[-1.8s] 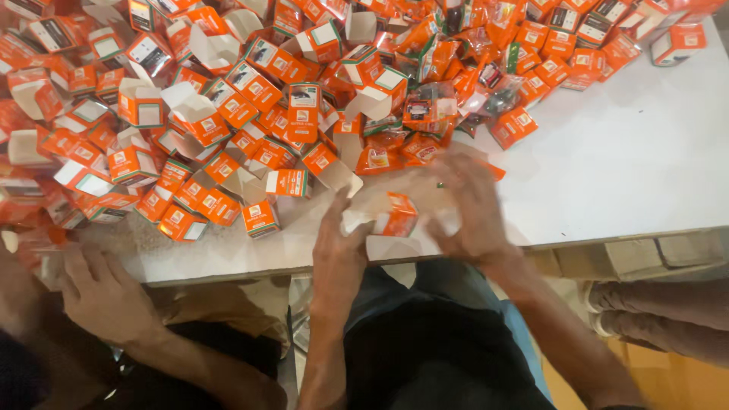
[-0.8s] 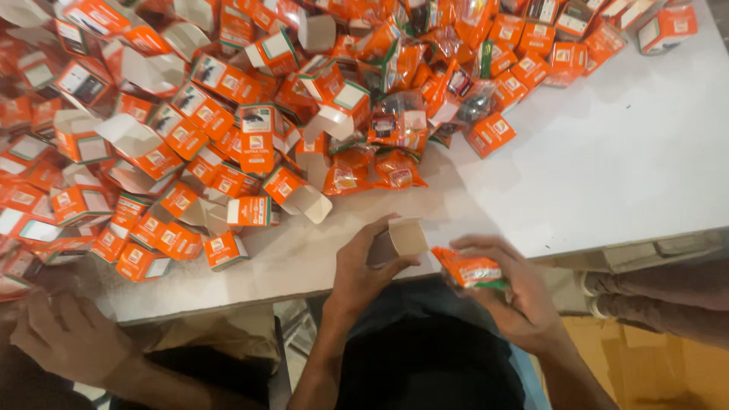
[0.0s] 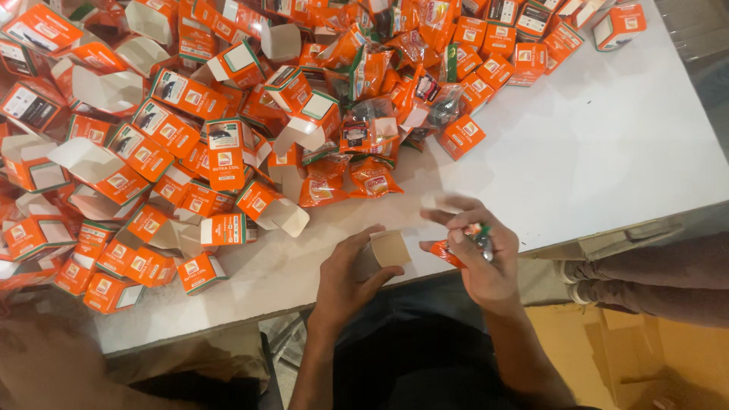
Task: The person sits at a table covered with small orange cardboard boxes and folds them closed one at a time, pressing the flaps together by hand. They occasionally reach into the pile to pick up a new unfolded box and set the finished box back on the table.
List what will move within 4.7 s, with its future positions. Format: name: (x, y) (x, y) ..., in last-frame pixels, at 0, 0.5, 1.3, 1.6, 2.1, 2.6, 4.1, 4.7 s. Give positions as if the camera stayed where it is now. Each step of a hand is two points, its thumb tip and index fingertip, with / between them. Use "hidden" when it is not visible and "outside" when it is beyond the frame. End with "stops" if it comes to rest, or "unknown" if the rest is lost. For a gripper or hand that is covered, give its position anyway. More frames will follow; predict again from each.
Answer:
small orange cardboard box: (385, 253) (387, 249) (394, 248) (390, 243) (380, 253) (376, 236) (399, 239) (387, 229)
orange plastic parts packet: (461, 245) (437, 277) (387, 244) (384, 244) (381, 252) (374, 235) (393, 242) (381, 234)
left hand: (400, 271)/(376, 229) (399, 267)/(379, 223) (405, 271)/(385, 223) (403, 268)/(380, 222) (392, 266)/(370, 237) (378, 244)/(362, 226) (406, 257)/(381, 226) (396, 249)/(370, 220)
right hand: (461, 234)/(455, 218) (451, 268)/(428, 277) (427, 271)/(396, 238) (399, 253)/(403, 239) (381, 282)/(389, 244) (388, 259)/(391, 227) (416, 252)/(397, 230) (399, 246)/(390, 220)

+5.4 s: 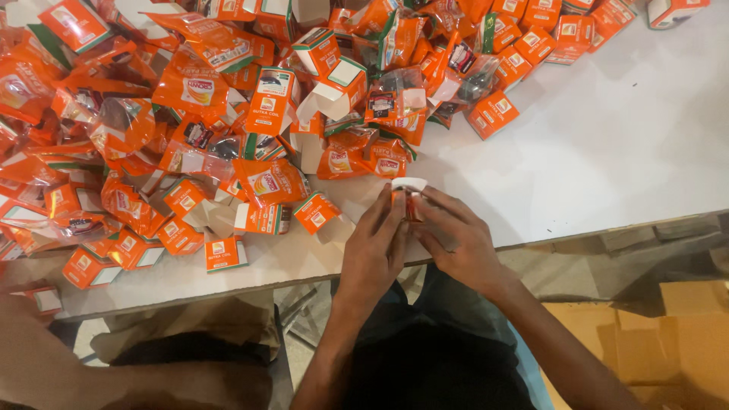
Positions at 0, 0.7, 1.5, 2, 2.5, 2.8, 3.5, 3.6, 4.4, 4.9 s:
small orange cardboard box: (407, 202) (407, 206) (411, 210) (508, 143) (513, 139) stops
small orange cardboard box: (320, 215) (320, 215) (320, 215) (321, 214) (360, 242) (412, 226) (423, 232) (425, 233) (425, 222) (427, 216)
orange plastic parts packet: (388, 159) (388, 159) (388, 159) (388, 159) (438, 206) (498, 244) (429, 238) (429, 238) (432, 219) (431, 221)
left hand: (406, 228)/(399, 193) (396, 234)/(406, 219) (402, 242)/(401, 231) (314, 254)/(330, 237) (393, 248)/(372, 238) (432, 247)/(418, 206) (444, 258)/(422, 184) (444, 257)/(424, 186) (428, 244)/(392, 193) (422, 236)/(409, 202)
right hand: (418, 233)/(417, 198) (420, 230)/(415, 204) (423, 239)/(412, 219) (508, 177)/(512, 149) (430, 213)/(442, 193) (487, 249)/(503, 213) (443, 248)/(431, 222) (444, 245)/(433, 225) (411, 257)/(422, 214) (433, 242)/(446, 201)

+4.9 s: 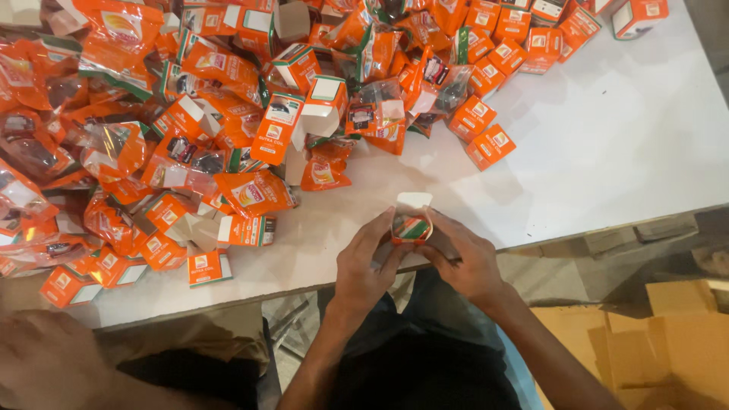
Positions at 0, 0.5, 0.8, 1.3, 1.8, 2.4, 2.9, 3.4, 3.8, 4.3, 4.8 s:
small orange cardboard box: (411, 224) (407, 228) (403, 232) (404, 226) (423, 208) (451, 133) stops
small orange cardboard box: (277, 129) (277, 129) (277, 129) (277, 129) (277, 129) (269, 151) (384, 245) (389, 226) (398, 228) (407, 222) (403, 218)
orange plastic parts packet: (326, 169) (326, 169) (326, 169) (326, 169) (326, 169) (355, 181) (447, 234) (440, 257) (425, 225) (410, 222) (406, 215)
left hand: (407, 245)/(392, 211) (403, 247)/(398, 233) (397, 261)/(401, 234) (402, 251)/(399, 240) (367, 228)/(371, 211) (246, 177)/(247, 159) (395, 259)/(375, 192) (403, 223)/(388, 202) (413, 251)/(403, 200) (416, 244)/(405, 194) (413, 242)/(396, 198)
right hand: (419, 250)/(430, 210) (419, 248)/(417, 235) (421, 256)/(417, 235) (423, 242)/(413, 229) (427, 224)/(426, 206) (375, 195)/(366, 175) (473, 225)/(463, 212) (436, 269)/(446, 229) (420, 231)/(425, 203) (433, 232)/(421, 212) (408, 235)/(409, 206)

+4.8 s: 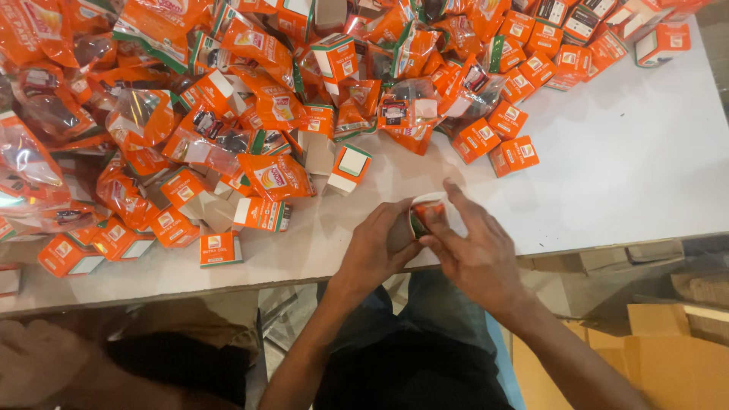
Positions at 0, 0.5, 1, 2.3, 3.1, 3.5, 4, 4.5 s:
small orange cardboard box: (424, 219) (422, 220) (416, 216) (410, 227) (499, 188) stops
small orange cardboard box: (349, 169) (349, 169) (349, 169) (349, 169) (349, 169) (364, 205) (392, 223) (413, 228)
orange plastic parts packet: (408, 108) (408, 108) (408, 108) (408, 108) (408, 108) (448, 125) (459, 249) (422, 227)
left hand: (425, 244)/(413, 198) (419, 244)/(404, 201) (413, 248)/(414, 209) (408, 251)/(407, 242) (325, 200)/(319, 181) (362, 201)/(360, 182) (409, 239)/(361, 176) (423, 249)/(404, 184)
right hand: (423, 237)/(428, 208) (415, 254)/(422, 215) (427, 246)/(424, 210) (419, 244)/(420, 232) (406, 179)/(409, 146) (453, 130)/(462, 120) (450, 267)/(470, 218) (421, 246)/(430, 218)

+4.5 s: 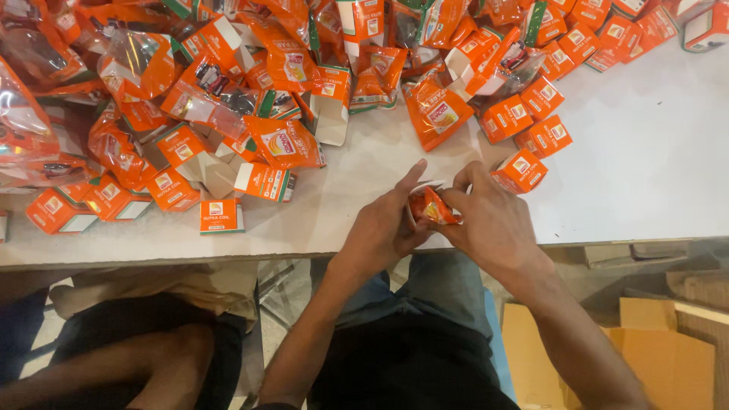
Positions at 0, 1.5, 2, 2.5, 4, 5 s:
small orange cardboard box: (424, 208) (416, 209) (415, 206) (419, 208) (568, 113) (568, 113)
small orange cardboard box: (330, 104) (330, 104) (330, 104) (330, 104) (330, 104) (413, 214)
orange plastic parts packet: (433, 207) (413, 212) hidden hidden hidden hidden
orange plastic parts packet: (436, 110) (436, 110) (436, 110) (436, 110) (458, 197) (517, 236)
left hand: (431, 230)/(418, 161) (401, 234)/(393, 198) (394, 230)/(408, 208) (398, 233)/(407, 216) (429, 196)/(438, 169) (420, 207)/(403, 191)
right hand: (430, 228)/(442, 198) (406, 244)/(420, 203) (416, 234)/(418, 213) (419, 229)/(421, 207) (435, 215)/(445, 163) (486, 250)/(482, 220)

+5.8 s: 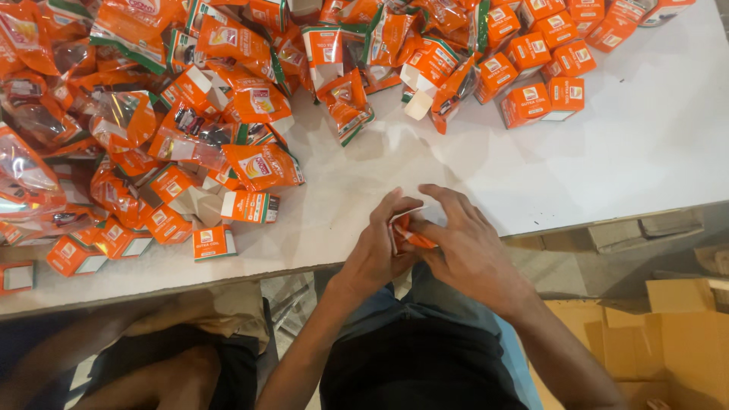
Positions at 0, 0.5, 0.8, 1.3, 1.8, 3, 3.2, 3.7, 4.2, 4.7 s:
small orange cardboard box: (406, 231) (394, 215) (397, 214) (390, 220) (388, 209) (380, 225) (384, 232) (398, 228) (396, 228) (405, 223)
orange plastic parts packet: (415, 232) (393, 223) (393, 226) (392, 213) hidden (377, 227) hidden hidden hidden hidden
left hand: (423, 248)/(396, 193) (404, 236)/(396, 192) (401, 240)/(399, 192) (398, 231)/(376, 205) (390, 239)/(384, 200) (380, 245)/(368, 215) (380, 258)/(382, 233) (389, 251)/(384, 234) (388, 250)/(387, 238) (397, 236)/(393, 226)
right hand: (422, 249)/(411, 224) (413, 235)/(404, 217) (407, 222)/(401, 213) (393, 227)/(400, 205) (401, 240)/(399, 208) (395, 257)/(386, 221) (398, 254)/(388, 223) (401, 248)/(409, 226) (402, 245)/(393, 220) (414, 238)/(400, 215)

